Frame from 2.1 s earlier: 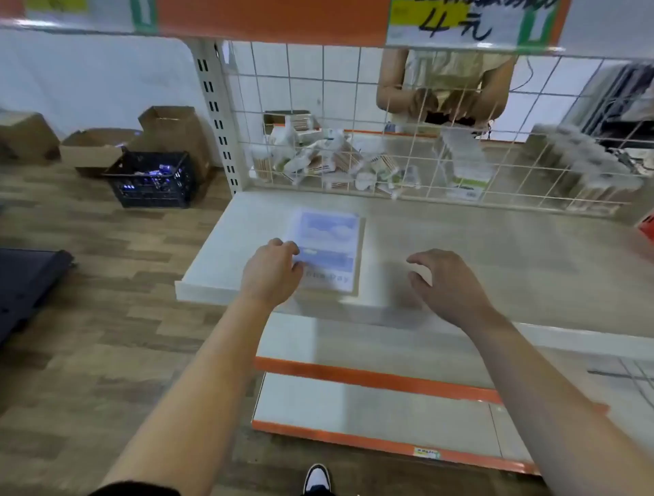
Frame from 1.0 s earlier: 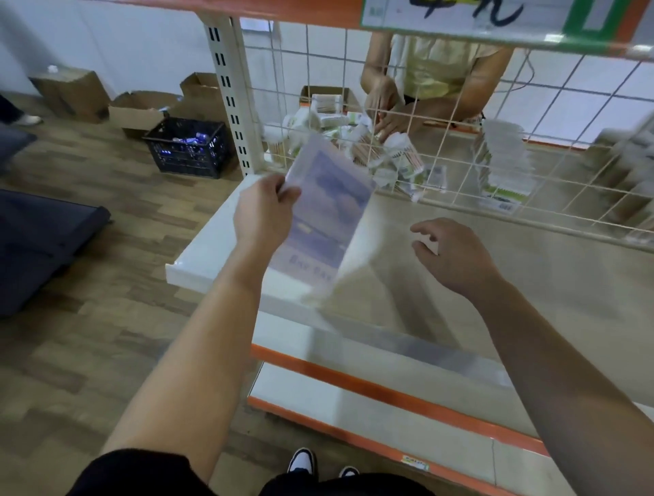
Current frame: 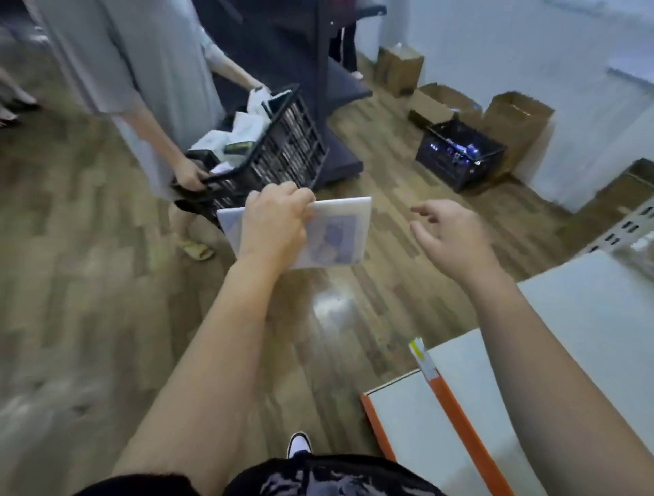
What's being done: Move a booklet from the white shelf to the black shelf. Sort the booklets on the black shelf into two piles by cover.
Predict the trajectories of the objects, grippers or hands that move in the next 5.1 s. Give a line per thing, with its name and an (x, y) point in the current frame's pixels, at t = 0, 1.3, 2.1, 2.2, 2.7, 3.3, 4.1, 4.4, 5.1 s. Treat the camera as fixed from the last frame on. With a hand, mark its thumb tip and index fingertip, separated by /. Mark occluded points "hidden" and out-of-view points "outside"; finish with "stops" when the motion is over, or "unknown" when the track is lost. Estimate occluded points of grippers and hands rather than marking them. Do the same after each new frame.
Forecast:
small blue 'Fine Day' booklet: (298, 234) (145, 139) (112, 57) (119, 53) (140, 1) outside outside outside outside
left hand: (302, 214)/(303, 210) (142, 130)/(143, 129) (115, 54)/(115, 54) (121, 50)/(122, 50) outside outside outside outside outside
right hand: (415, 225)/(412, 212) (222, 116)/(219, 116) (179, 52)/(179, 52) (183, 48)/(183, 48) (197, 6)/(197, 6) outside outside (268, 3)/(272, 3) (268, 4)/(273, 4)

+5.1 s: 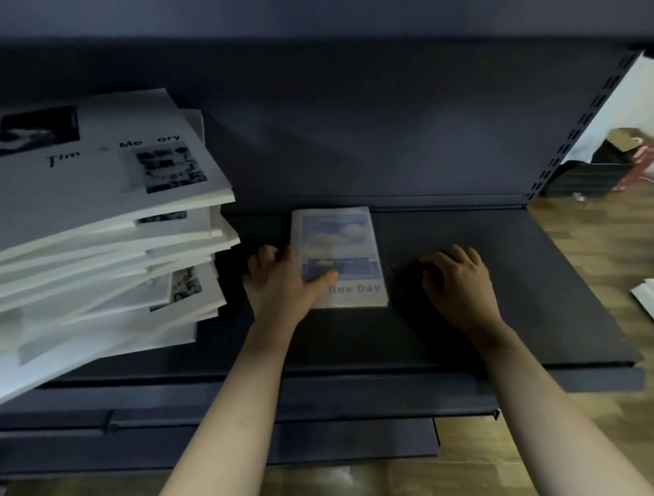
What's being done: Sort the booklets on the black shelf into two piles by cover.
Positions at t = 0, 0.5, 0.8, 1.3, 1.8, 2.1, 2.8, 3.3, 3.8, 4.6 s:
white 'Time & Memory' booklet with two photos: (92, 164) (92, 164) (92, 164) (92, 164) (92, 164) (95, 156) (125, 162) (106, 166) (221, 176) (417, 244)
left hand: (333, 273)/(293, 259) (334, 261)/(296, 242) (325, 257)/(291, 247) (321, 252)/(317, 235) (36, 226)/(58, 210) (24, 188)/outside (14, 181)/outside outside (85, 247)/(74, 228) (369, 287)/(359, 268)
right hand: (429, 275)/(426, 263) (429, 275)/(425, 262) (428, 275)/(424, 263) (407, 265)/(396, 253) (317, 253)/(307, 236) (294, 294)/(285, 280) (298, 321)/(293, 307) (297, 328)/(294, 311) (366, 294)/(354, 285) (462, 287)/(457, 279)

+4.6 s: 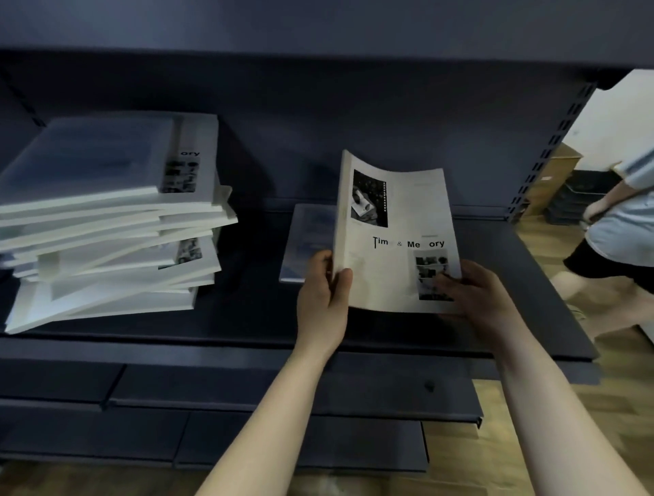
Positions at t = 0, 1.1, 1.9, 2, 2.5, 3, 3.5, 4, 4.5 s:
white 'Time & Memory' booklet with two photos: (396, 240) (431, 263) (436, 262) stops
small blue lighthouse booklet: (90, 159) (90, 159) (90, 159) (90, 159) (90, 159) (90, 159) (91, 157) (89, 140) (198, 157)
left hand: (347, 270)/(340, 255) (336, 286)/(334, 291) (334, 282)/(338, 289) (330, 285)/(335, 288) (272, 252)/(277, 249) (37, 157)/(44, 160) (44, 159)/(21, 208) (44, 156)/(6, 144) (116, 179)/(114, 145)
right hand: (433, 279)/(429, 272) (438, 311)/(462, 280) (444, 307)/(463, 284) (439, 305)/(453, 282) (347, 302)/(340, 295) (309, 306)/(306, 300) (311, 305)/(309, 298) (310, 306)/(309, 299) (324, 289)/(314, 277)

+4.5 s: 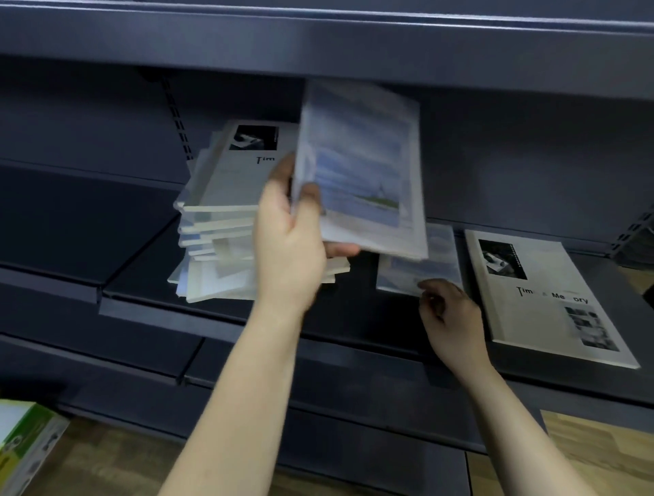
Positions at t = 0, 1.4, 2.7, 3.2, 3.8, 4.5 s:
small blue lighthouse booklet: (361, 169) (422, 268) (419, 255) stops
white 'Time & Memory' booklet with two photos: (261, 166) (261, 166) (261, 166) (261, 166) (277, 166) (291, 165)
left hand: (308, 182)/(306, 153) (373, 293)/(364, 277) (402, 277)/(402, 268) (264, 166)/(275, 154) (251, 177)/(200, 196) (212, 171)/(210, 151)
right hand: (426, 303)/(417, 289) (425, 308)/(448, 295) (434, 299)/(435, 292) (405, 316)/(406, 312) stops

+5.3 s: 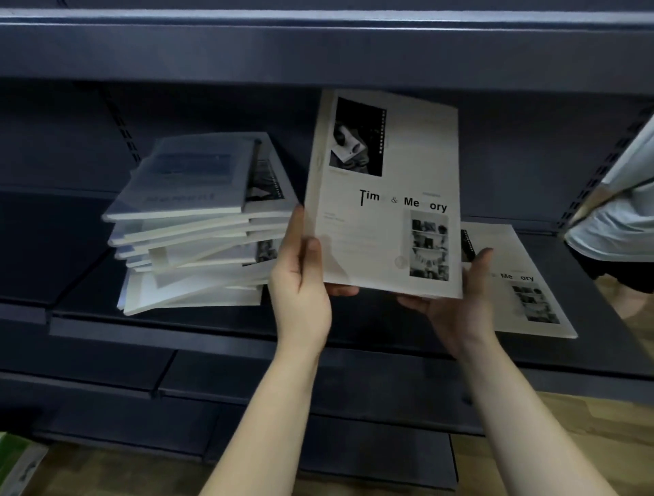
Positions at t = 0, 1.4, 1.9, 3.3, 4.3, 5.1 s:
white 'Time & Memory' booklet with two photos: (386, 196) (493, 275) stops
left hand: (310, 238)/(302, 203) (420, 307)/(412, 289) (417, 307)/(407, 290) (405, 274)/(404, 258) (150, 179)/(135, 182) (178, 183)/(137, 185)
right hand: (485, 249)/(417, 242) (549, 305)/(552, 312) (506, 322)/(521, 296) (483, 303)/(474, 299) (369, 311)/(364, 301) (369, 309)/(365, 300)

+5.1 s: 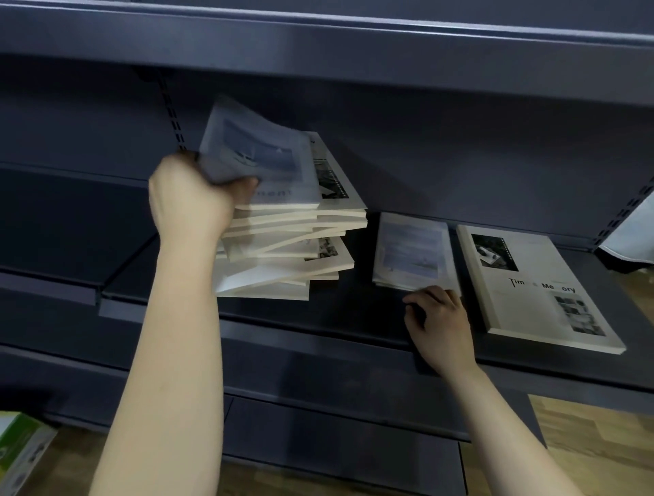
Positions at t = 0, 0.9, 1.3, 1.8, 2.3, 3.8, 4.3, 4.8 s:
small blue 'Moment' booklet: (261, 159) (414, 186) (440, 249) (422, 261) (415, 257) (418, 248) stops
white 'Time & Memory' booklet with sea photo: (329, 176) (329, 176) (329, 176) (329, 176) (329, 176) (329, 176) (329, 176) (279, 175)
left hand: (256, 175)/(214, 174) (353, 206)/(371, 209) (400, 268)/(400, 263) (377, 291)/(373, 280) (377, 287)/(371, 279) (409, 279)/(402, 284) (291, 177)/(289, 170) (271, 187)/(218, 200)
right hand: (413, 312)/(408, 303) (475, 252)/(449, 257) (474, 279)/(469, 266) (452, 274)/(464, 255) (415, 303)/(432, 270) (420, 291)/(421, 279) (394, 305)/(393, 298) (397, 308)/(394, 303)

